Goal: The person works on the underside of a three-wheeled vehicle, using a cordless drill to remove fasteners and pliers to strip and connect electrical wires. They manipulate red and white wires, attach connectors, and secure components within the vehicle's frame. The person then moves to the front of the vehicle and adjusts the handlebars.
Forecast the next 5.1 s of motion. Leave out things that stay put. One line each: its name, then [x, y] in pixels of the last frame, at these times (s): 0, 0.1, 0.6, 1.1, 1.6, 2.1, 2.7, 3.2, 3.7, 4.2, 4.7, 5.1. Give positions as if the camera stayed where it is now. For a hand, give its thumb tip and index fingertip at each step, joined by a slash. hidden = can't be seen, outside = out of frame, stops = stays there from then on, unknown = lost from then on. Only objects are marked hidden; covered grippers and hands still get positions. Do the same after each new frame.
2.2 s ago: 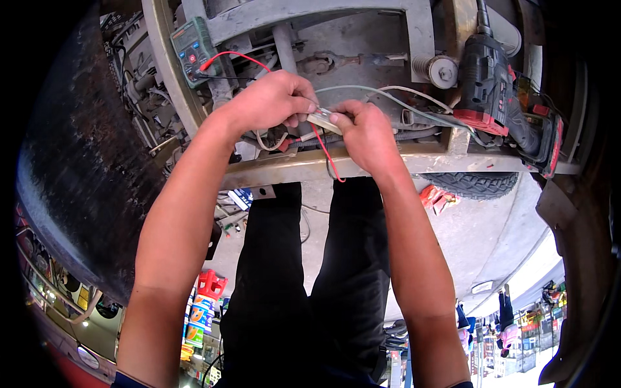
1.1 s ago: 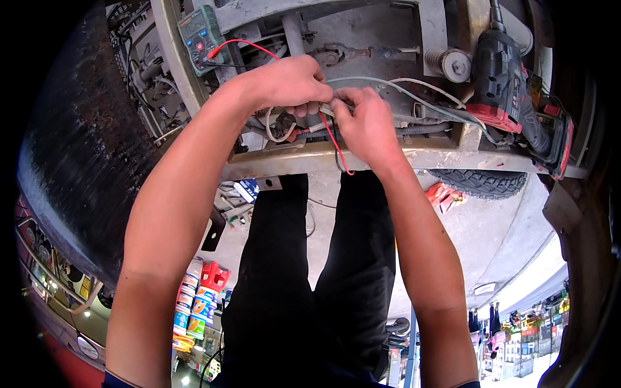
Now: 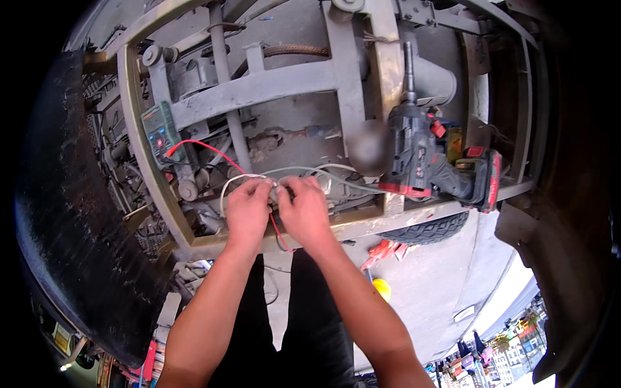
cream wire connector with white wire: [274, 193] [274, 193] [295, 195] [277, 185] [271, 189] [275, 184] [290, 186] stops
large metal scissors: hidden hidden hidden hidden hidden [322, 240] [328, 210] [329, 203] [329, 202] [328, 200] [327, 195] [326, 192]
left hand: [268, 181]/[275, 187] [269, 181]/[275, 186] [280, 177]/[284, 181] [266, 166]/[273, 167] [253, 171]/[264, 174] [256, 167]/[267, 170] [273, 162]/[285, 170] [268, 158]/[287, 169] [279, 168]/[290, 173] [286, 185]/[285, 186] [286, 184]/[280, 184] [280, 170]/[281, 171]
right hand: [282, 189]/[283, 188] [282, 189]/[284, 187] [325, 236]/[325, 228] [357, 304]/[357, 303] [330, 236]/[342, 231] [332, 251]/[340, 244] [332, 247]/[352, 218] [337, 243]/[354, 212] [337, 241]/[352, 211] [342, 238]/[351, 209] [344, 233]/[351, 201] [347, 229]/[352, 201]

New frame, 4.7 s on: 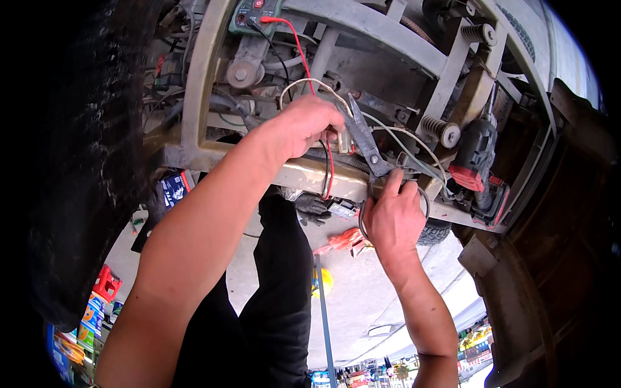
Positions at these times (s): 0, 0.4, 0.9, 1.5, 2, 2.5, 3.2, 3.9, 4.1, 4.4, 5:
large metal scissors: [374, 158] [375, 155] [373, 155] [370, 157] [370, 157] [370, 157] [371, 160] [359, 156] [359, 155] [363, 160] [413, 199]
left hand: [343, 127]/[341, 125] [345, 111]/[345, 113] [341, 96]/[344, 106] [342, 98]/[344, 106] [334, 89]/[342, 105] [329, 89]/[342, 104] [331, 97]/[344, 110] [327, 95]/[338, 109] [327, 95]/[338, 109] [328, 96]/[338, 112] [347, 115]/[349, 115]
right hand: [373, 201]/[398, 173] [378, 199]/[402, 173] [376, 199]/[399, 172] [371, 202]/[396, 171] [368, 200]/[393, 174] [369, 198]/[391, 178] [367, 200]/[389, 181] [363, 195]/[383, 177] [358, 195]/[383, 176] [362, 195]/[383, 179] [404, 226]/[430, 213]

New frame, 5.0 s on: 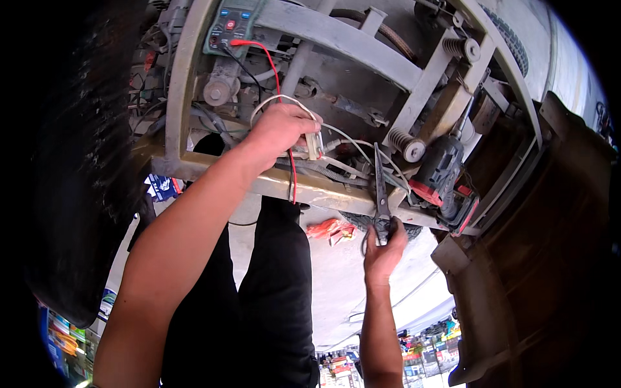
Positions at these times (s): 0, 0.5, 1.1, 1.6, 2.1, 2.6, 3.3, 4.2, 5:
cream wire connector with white wire: [313, 144] [309, 146] [301, 143] [299, 146] [299, 148] [301, 147] [303, 150] [308, 140] [304, 137]
left hand: [317, 126]/[321, 124] [311, 123]/[310, 126] [302, 125]/[303, 130] [290, 131]/[288, 126] [298, 132]/[301, 129] [303, 130]/[306, 125] stops
right hand: [370, 227]/[396, 217] [371, 210]/[380, 198] [314, 140]/[312, 137] [309, 148]/[308, 143] [310, 148]/[311, 142] [310, 145]/[311, 142] [315, 148]/[314, 145] [306, 151]/[313, 147] [298, 144]/[310, 146]

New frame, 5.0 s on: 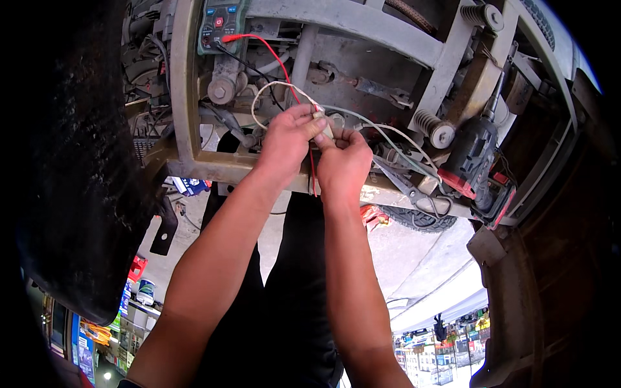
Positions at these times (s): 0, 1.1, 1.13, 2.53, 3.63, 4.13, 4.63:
large metal scissors: [411, 192] [411, 192] [411, 192] [411, 192] [384, 256] hidden hidden
black and red cordless impact drill: [472, 159] [472, 159] [472, 159] [334, 271] hidden hidden hidden
left hand: [322, 119]/[325, 112] [284, 162]/[276, 167] [279, 174]/[272, 179] [281, 242]/[278, 237] [356, 248]/[362, 241] [242, 361]/[228, 347] [191, 267]/[187, 264]
right hand: [318, 134]/[332, 135] [427, 232]/[446, 214] [448, 227]/[470, 210] [323, 279]/[332, 273] [368, 262]/[386, 253] [334, 255]/[349, 233] [354, 266]/[368, 246]

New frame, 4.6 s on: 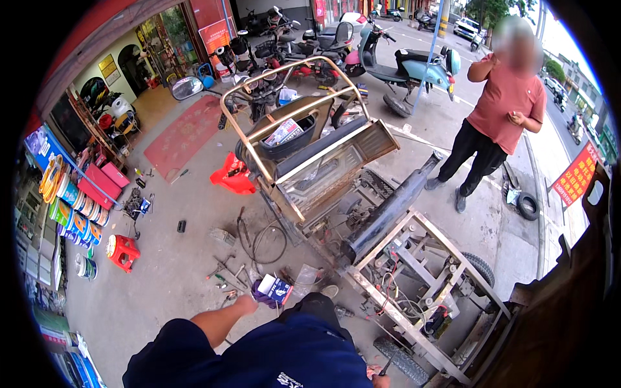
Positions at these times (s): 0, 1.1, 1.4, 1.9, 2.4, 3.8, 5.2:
large metal scissors: hidden [235, 247] [193, 191] [210, 128] [211, 128] [205, 128] [203, 128]
left hand: [257, 308]/[249, 306] [247, 241]/[256, 250] [203, 191]/[202, 198] [212, 127]/[211, 134] [214, 129]/[217, 130] [209, 127]/[207, 131] [209, 128]/[206, 133]
right hand: [367, 365]/[376, 362] [290, 252]/[291, 232] [361, 163]/[365, 158] [341, 81]/[348, 74] [327, 72]/[340, 64] stops

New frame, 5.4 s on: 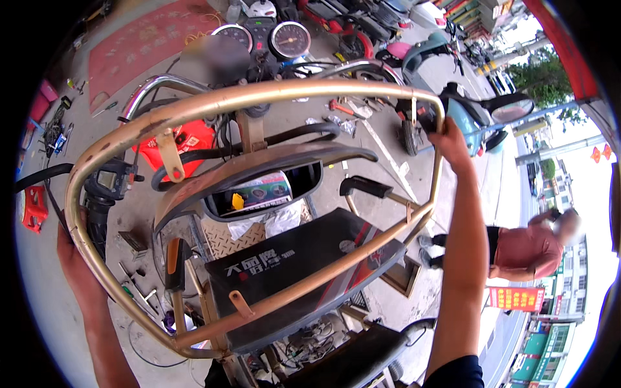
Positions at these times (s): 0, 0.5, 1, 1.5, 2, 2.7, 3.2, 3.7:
large metal scissors: [64, 221] [71, 235] [75, 234] [69, 236] [74, 234] [79, 216] [82, 182] [106, 229]
left hand: [80, 215]/[78, 205] [81, 224]/[76, 209] [84, 223]/[79, 205] [83, 220]/[80, 207] [85, 220]/[82, 207] [85, 209]/[89, 201] [91, 191]/[97, 189] [95, 187]/[97, 201]
right hand: [423, 132]/[437, 121] [429, 139]/[445, 134] [410, 126]/[445, 129] [406, 122]/[444, 132] [410, 127]/[445, 128] [443, 134]/[443, 133] [404, 267]/[406, 252] outside

